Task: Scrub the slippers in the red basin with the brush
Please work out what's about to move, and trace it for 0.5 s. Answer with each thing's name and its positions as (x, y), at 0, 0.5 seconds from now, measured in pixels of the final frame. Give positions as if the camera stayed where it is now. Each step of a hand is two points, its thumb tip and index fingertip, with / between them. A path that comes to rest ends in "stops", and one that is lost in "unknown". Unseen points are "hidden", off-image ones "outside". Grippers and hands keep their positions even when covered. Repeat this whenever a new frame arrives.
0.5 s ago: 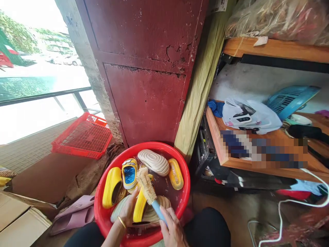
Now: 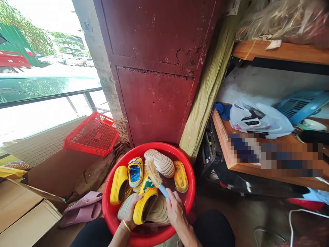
scrub brush with blue handle: (159, 183) (167, 187)
right hand: (170, 199)/(167, 189) (176, 204)/(173, 195)

